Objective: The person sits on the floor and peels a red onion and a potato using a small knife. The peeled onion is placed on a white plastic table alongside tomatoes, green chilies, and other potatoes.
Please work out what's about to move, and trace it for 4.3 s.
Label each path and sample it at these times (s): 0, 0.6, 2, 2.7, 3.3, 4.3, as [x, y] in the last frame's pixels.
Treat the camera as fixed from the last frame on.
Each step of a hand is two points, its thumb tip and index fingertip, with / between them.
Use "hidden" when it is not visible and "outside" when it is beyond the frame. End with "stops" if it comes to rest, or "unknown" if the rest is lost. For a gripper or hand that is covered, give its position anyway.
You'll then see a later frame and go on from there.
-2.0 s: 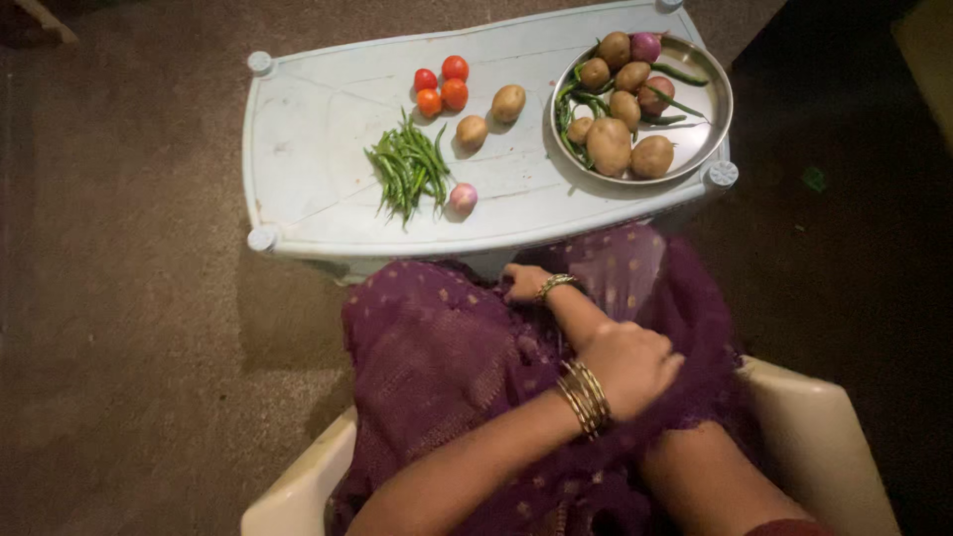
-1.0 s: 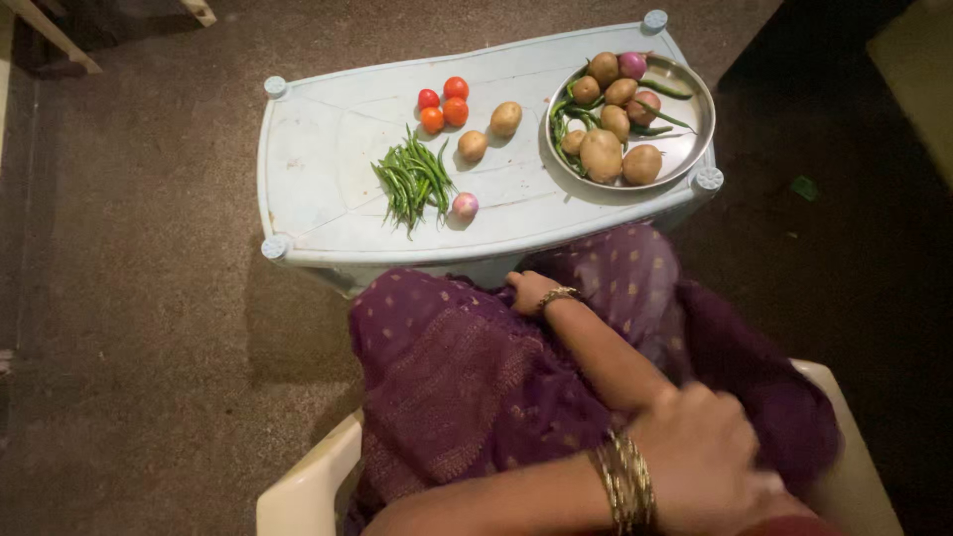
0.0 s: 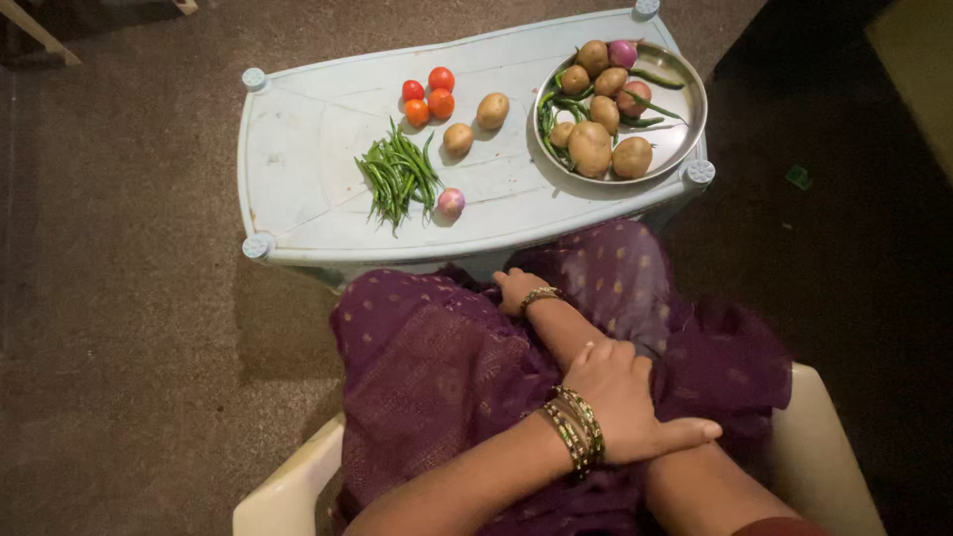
large red onion: hidden hidden [503, 220] [489, 192] [497, 177] [505, 180]
small dark scrub pad: hidden hidden [513, 212] [511, 183] [509, 158] [504, 155]
left hand: [705, 432]/[631, 372] outside/[677, 534] [501, 223]/[505, 231] [477, 177]/[486, 172] [489, 166]/[503, 160] [492, 161]/[502, 159]
right hand: [503, 308]/[498, 280] [501, 303]/[492, 281] [501, 224]/[494, 204] [497, 188]/[487, 164] [513, 154]/[497, 150] [516, 150]/[498, 146]

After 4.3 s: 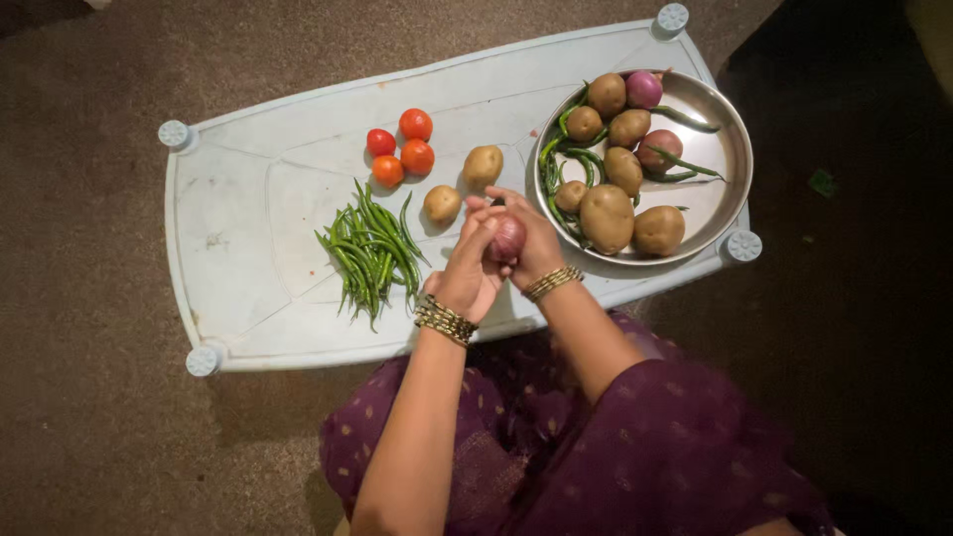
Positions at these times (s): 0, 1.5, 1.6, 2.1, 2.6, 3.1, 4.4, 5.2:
large red onion: [502, 237] [469, 224] [473, 225] [497, 232] [492, 231] [487, 231] [495, 232] [505, 233]
left hand: [485, 220]/[497, 210] [453, 214]/[462, 203] [436, 214]/[453, 203] [493, 224]/[493, 207] [438, 213]/[450, 206] [482, 219]/[486, 206] [503, 227]/[486, 211] [483, 221]/[490, 207]
right hand: [513, 197]/[491, 190] [485, 215]/[470, 196] [464, 236]/[451, 211] [508, 198]/[484, 196] [470, 232]/[459, 203] [498, 201]/[475, 196] [506, 193]/[480, 195] [514, 196]/[486, 192]

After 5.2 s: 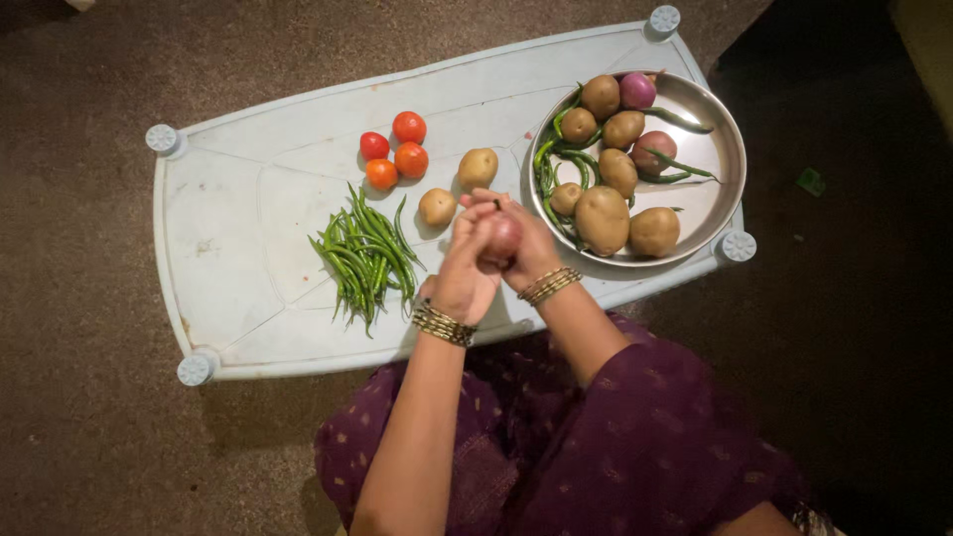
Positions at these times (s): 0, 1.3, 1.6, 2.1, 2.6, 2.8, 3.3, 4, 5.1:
large red onion: [499, 235] hidden [492, 238] [466, 229] [466, 233] [480, 234] [448, 222] [479, 237] [486, 230]
small dark scrub pad: [497, 204] hidden [505, 218] [478, 205] [470, 211] [492, 215] [458, 231] [490, 217] [508, 228]
left hand: [476, 223]/[484, 209] [436, 213]/[446, 206] [486, 229]/[481, 207] [440, 214]/[453, 199] [440, 215]/[451, 202] [468, 221]/[469, 205] [420, 213]/[448, 206] [469, 225]/[465, 212] [472, 226]/[463, 208]
right hand: [507, 198]/[479, 194] [470, 235]/[451, 204] [504, 209]/[495, 170] [479, 227]/[474, 208] [478, 229]/[473, 220] [499, 209]/[489, 204] [470, 245]/[471, 230] [495, 216]/[482, 202] [506, 205]/[496, 202]

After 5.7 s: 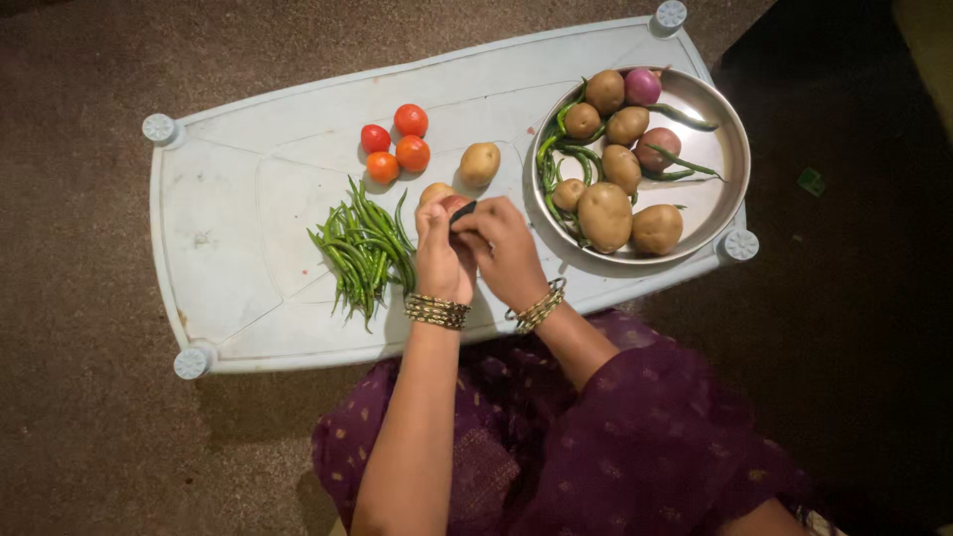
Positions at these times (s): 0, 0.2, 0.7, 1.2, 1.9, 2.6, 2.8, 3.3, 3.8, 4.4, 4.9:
large red onion: [454, 216] [473, 228] [471, 223] [458, 216] [465, 226] [480, 223] [478, 223] [456, 213] [483, 222] [473, 220] [491, 225]
small dark scrub pad: [463, 213] [485, 204] [479, 203] [479, 212] [474, 207] [501, 217] [502, 217] [465, 215] [505, 219] [485, 207] [511, 219]
left hand: [432, 208]/[444, 200] [450, 208]/[463, 196] [450, 208]/[461, 197] [426, 207]/[454, 197] [443, 207]/[452, 201] [466, 217]/[463, 194] [467, 215]/[460, 195] [438, 205]/[448, 192] [465, 211]/[466, 198] [449, 208]/[462, 194] [498, 219]/[481, 203]
right hand: [465, 237]/[461, 227] [488, 214]/[485, 205] [490, 212]/[485, 202] [484, 218]/[484, 207] [480, 225]/[471, 207] [501, 204]/[493, 196] [501, 203]/[494, 199] [467, 237]/[464, 226] [504, 202]/[498, 196] [483, 222]/[481, 213] [511, 199]/[500, 197]

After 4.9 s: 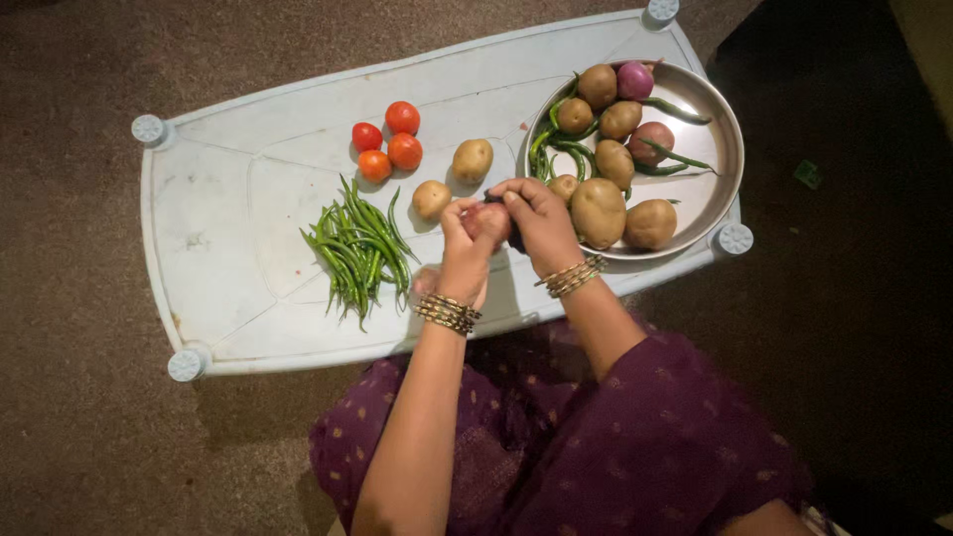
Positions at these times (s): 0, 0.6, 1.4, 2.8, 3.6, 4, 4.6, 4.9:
large red onion: [487, 223] [457, 216] [464, 221] [466, 217] [455, 210] [472, 218] [482, 225] [455, 213]
small dark scrub pad: [506, 217] [478, 211] [470, 210] [481, 205] [463, 221] [484, 204] [495, 210] [467, 215]
left hand: [493, 218]/[476, 202] [426, 207]/[450, 199] [446, 206]/[457, 201] [448, 206]/[455, 189] [434, 204]/[446, 193] [453, 207]/[460, 191] [468, 207]/[474, 195] [425, 205]/[455, 195]
right hand: [506, 197]/[495, 195] [484, 221]/[484, 211] [475, 233]/[468, 219] [486, 222]/[481, 212] [466, 244]/[461, 234] [486, 220]/[482, 211] [502, 207]/[493, 198] [476, 235]/[471, 225]

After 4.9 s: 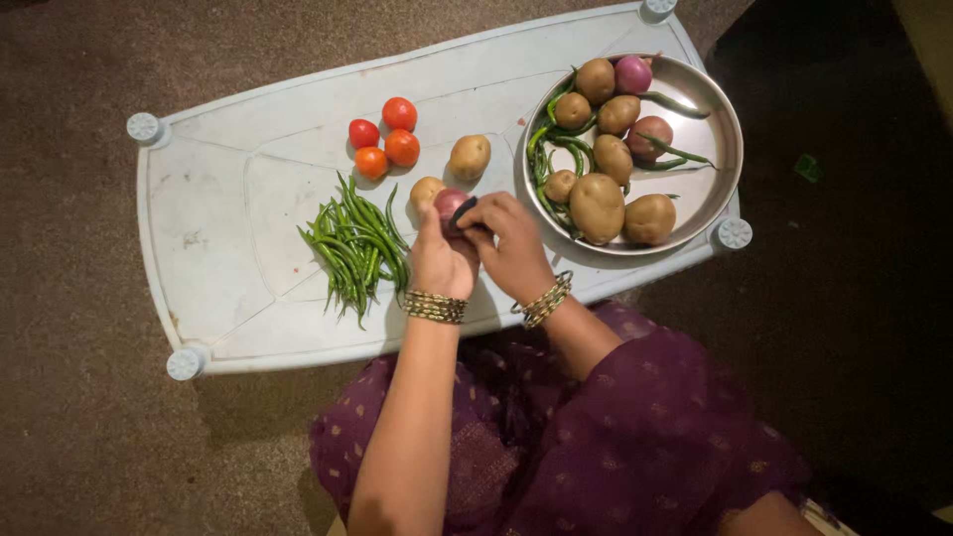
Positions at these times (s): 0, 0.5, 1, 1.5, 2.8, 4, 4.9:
large red onion: [451, 210] [463, 214] [467, 216] [455, 215] [474, 223] [487, 218] [477, 223]
small dark scrub pad: [463, 211] [486, 212] [488, 212] [461, 212] [488, 209] [505, 211] [494, 208]
left hand: [421, 202]/[451, 192] [439, 202]/[459, 184] [442, 201]/[460, 196] [431, 199]/[444, 196] [463, 206]/[463, 189] [465, 204]/[480, 195] [458, 206]/[464, 190]
right hand: [472, 231]/[467, 222] [493, 213]/[492, 201] [491, 210]/[480, 192] [466, 234]/[456, 219] [492, 209]/[487, 200] [507, 201]/[497, 186] [498, 205]/[491, 198]

